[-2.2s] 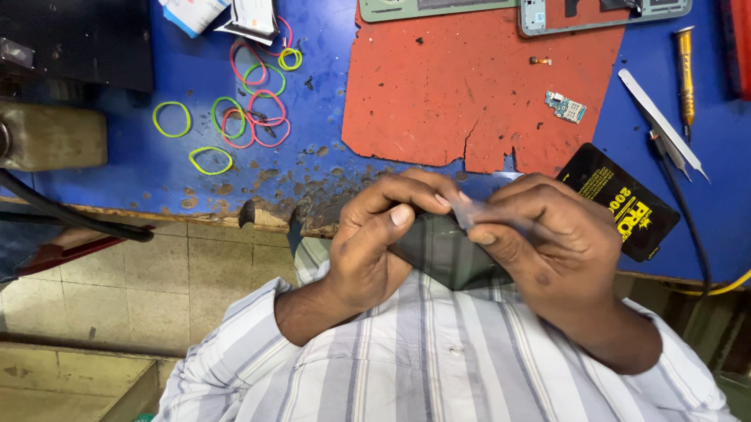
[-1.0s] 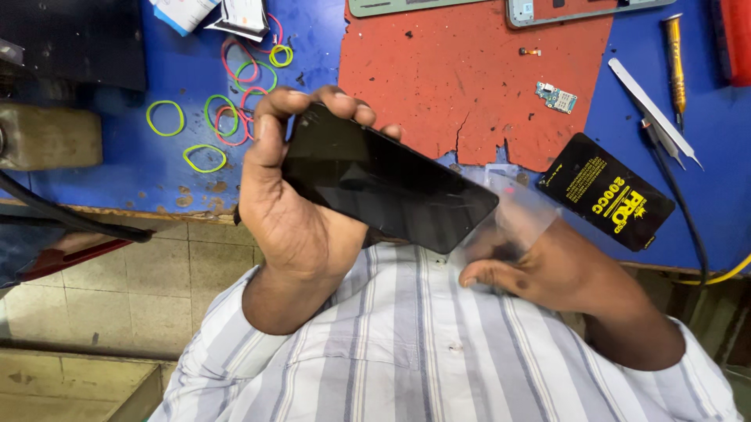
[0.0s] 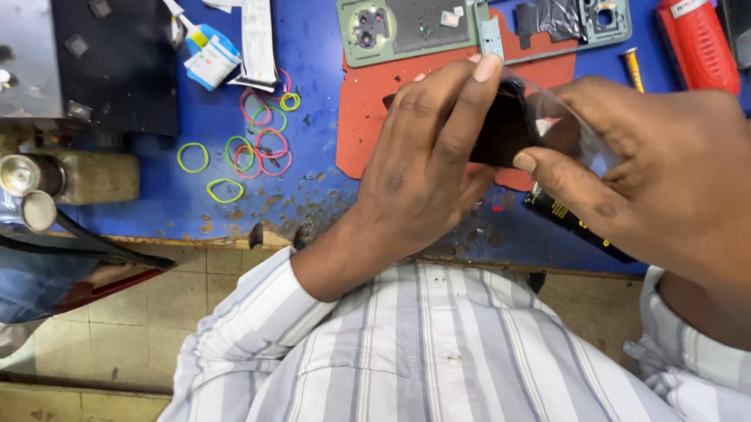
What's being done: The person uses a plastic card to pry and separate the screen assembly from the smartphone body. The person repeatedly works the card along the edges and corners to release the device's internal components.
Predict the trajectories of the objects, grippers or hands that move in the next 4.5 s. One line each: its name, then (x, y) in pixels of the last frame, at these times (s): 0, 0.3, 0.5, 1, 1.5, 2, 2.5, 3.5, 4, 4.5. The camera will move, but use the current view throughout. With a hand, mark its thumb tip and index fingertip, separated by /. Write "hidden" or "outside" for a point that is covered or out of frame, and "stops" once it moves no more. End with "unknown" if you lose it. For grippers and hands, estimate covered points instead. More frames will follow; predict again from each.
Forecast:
black smartphone screen assembly: (490, 123) (477, 130) (454, 134) (442, 135) (423, 143) (426, 141) (421, 147) (407, 135) (424, 162) (427, 141)
clear plastic card: (569, 127) (546, 143) (522, 165) (502, 163) (491, 163) (550, 174) (558, 181) (622, 149) (534, 205) (485, 192)
left hand: (484, 168)/(477, 81) (482, 152)/(455, 105) (474, 163)/(441, 121) (452, 166)/(463, 152) (459, 163)/(444, 146) (446, 153)/(416, 126) (442, 160)/(405, 131) (442, 144)/(382, 124) (452, 167)/(410, 153) (448, 157)/(400, 132)
right hand: (526, 154)/(535, 104) (502, 179)/(522, 110) (476, 177)/(492, 125) (475, 176)/(475, 140) (483, 156)/(484, 141) (549, 153)/(557, 148) (512, 164)/(534, 150) (565, 126)/(590, 125) (470, 173)/(500, 168) (461, 162)/(479, 150)

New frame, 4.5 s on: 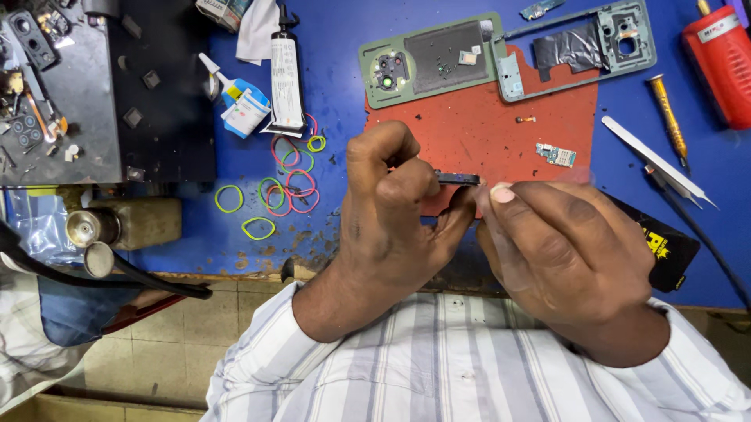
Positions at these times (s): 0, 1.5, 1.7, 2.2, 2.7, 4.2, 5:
black smartphone screen assembly: (449, 179) (458, 188) (460, 190) (475, 156) (473, 145) (489, 137) (501, 150)
clear plastic card: (510, 229) (525, 234) (531, 239) (527, 162) (560, 137) (590, 169) (605, 95)
left hand: (471, 190)/(423, 176) (461, 197)/(435, 183) (465, 197)/(436, 186) (456, 187)/(447, 152) (482, 82)/(508, 84) (496, 86)/(544, 97) (483, 79)/(564, 56)
right hand: (485, 197)/(503, 190) (484, 199)/(504, 195) (487, 199)/(509, 195) (495, 159)/(510, 124) (505, 150)/(523, 107) (542, 143)/(549, 143) (540, 121)/(563, 95)

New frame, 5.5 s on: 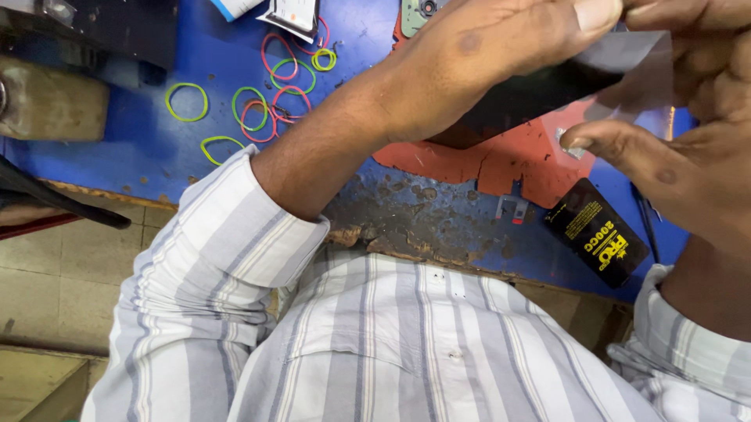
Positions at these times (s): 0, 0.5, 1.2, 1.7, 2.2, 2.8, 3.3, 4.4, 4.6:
black smartphone screen assembly: (528, 96) (516, 95) (520, 101) (518, 99) (521, 104) (514, 97) (467, 75) (511, 131) (513, 142)
clear plastic card: (622, 88) (604, 73) (569, 142) (590, 121) (573, 148) (582, 179) (661, 174) (718, 156) (718, 156)
left hand: (565, 14)/(585, 40) (550, 13)/(568, 36) (567, 39)/(555, 55) (556, 32)/(547, 61) (550, 46)/(592, 81) (543, 37)/(573, 75) outside outside/(509, 30) (413, 21)/(503, 32)
right hand: (563, 122)/(637, 18) (543, 118)/(588, 29) (516, 146)/(575, 68) (523, 130)/(543, 125) (513, 143)/(528, 131) (549, 166)/(553, 167) (633, 159)/(657, 139) (549, 246)/(632, 167) (494, 244)/(618, 157)

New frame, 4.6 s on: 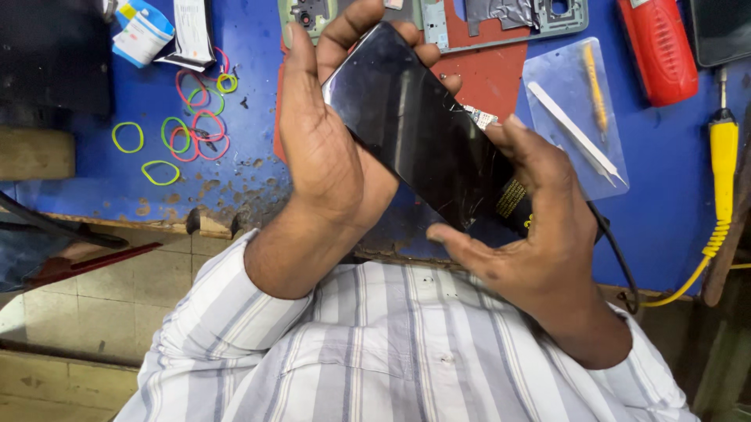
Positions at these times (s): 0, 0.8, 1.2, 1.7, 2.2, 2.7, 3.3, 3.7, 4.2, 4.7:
black smartphone screen assembly: (417, 127) (426, 153) (416, 153) (370, 129) (375, 130) (375, 127) (420, 190) (415, 192) (401, 207) (429, 196)
left hand: (281, 35)/(372, 26) (418, 210)/(355, 50) (420, 210)/(329, 51) (390, 169)/(299, 56) (410, 180)/(291, 64) (422, 180)/(305, 51) (408, 231)/(431, 118) (402, 230)/(430, 117) (377, 230)/(431, 136) (391, 230)/(427, 106)
right hand: (430, 232)/(517, 123) (447, 245)/(565, 151) (451, 251)/(544, 135) (478, 198)/(493, 195) (434, 195)/(451, 183) (510, 153)/(532, 182) (472, 170)/(477, 157) (468, 165)/(467, 152) (457, 155)/(458, 149) (500, 178)/(493, 177)

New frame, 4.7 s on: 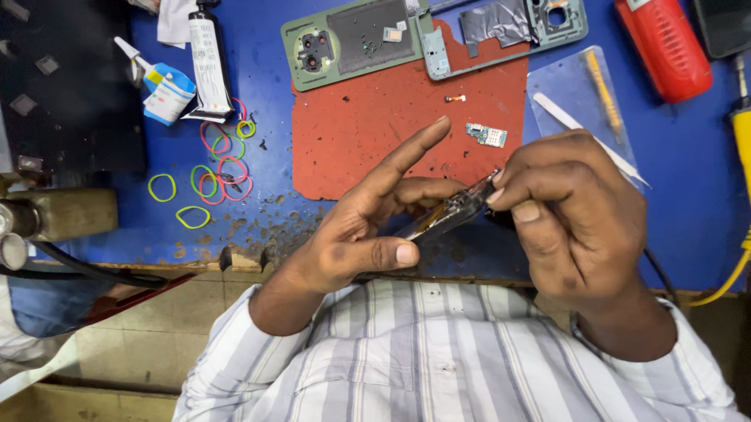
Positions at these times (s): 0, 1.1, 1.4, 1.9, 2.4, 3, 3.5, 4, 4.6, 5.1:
black smartphone screen assembly: (446, 217) (439, 222) (438, 228) (436, 236) (424, 240) (426, 234) (434, 235) (424, 227) (430, 221) (436, 207)
left hand: (412, 255)/(436, 127) (398, 254)/(446, 131) (388, 261)/(442, 138) (387, 261)/(450, 146) (390, 263)/(449, 165) (382, 257)/(442, 168) (380, 263)/(437, 160) (370, 253)/(437, 160) (370, 251)/(431, 160) (383, 239)/(451, 158)
right hand: (515, 194)/(508, 193) (494, 209)/(499, 212) (488, 220)/(492, 224) (487, 227)/(496, 231) (474, 230)/(476, 235) (502, 210)/(493, 214) (509, 218)/(506, 221) (503, 212)/(495, 219) (506, 205)/(500, 209) (500, 201)/(506, 204)

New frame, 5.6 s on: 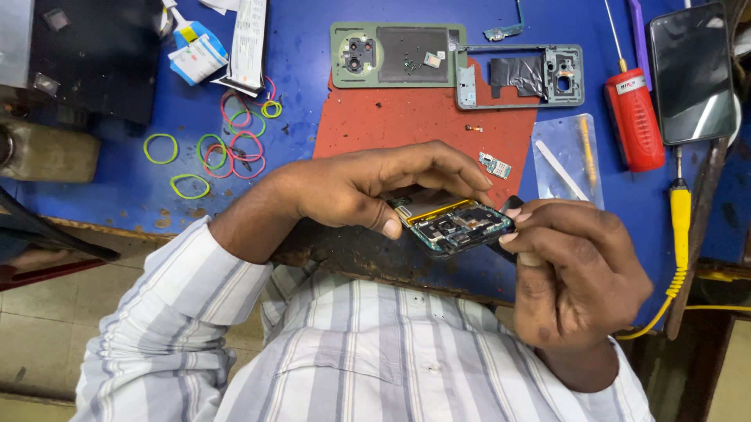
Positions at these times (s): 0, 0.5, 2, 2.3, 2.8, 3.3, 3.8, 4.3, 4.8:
black smartphone screen assembly: (452, 223) (446, 190) (447, 153) (435, 161) (428, 165) (420, 164) (438, 168) (429, 186) (432, 170)
clear plastic card: (568, 161) (568, 161) (568, 161) (568, 161) (636, 199) (640, 210) (661, 222) (525, 246) (503, 210)
left hand: (400, 246)/(471, 181) (411, 195)/(461, 139) (451, 159)/(435, 131) (445, 160)/(425, 143) (439, 161)/(415, 150) (442, 162)/(410, 154) (445, 175)/(430, 149) (437, 188)/(417, 173) (447, 176)/(423, 157)
right hand: (516, 228)/(519, 234) (531, 207)/(523, 205) (560, 164)/(561, 156) (629, 178)/(626, 163) (662, 186)/(685, 169) (657, 188)/(720, 153) (635, 207)/(678, 199) (498, 227)/(522, 213) (479, 198)/(506, 205)

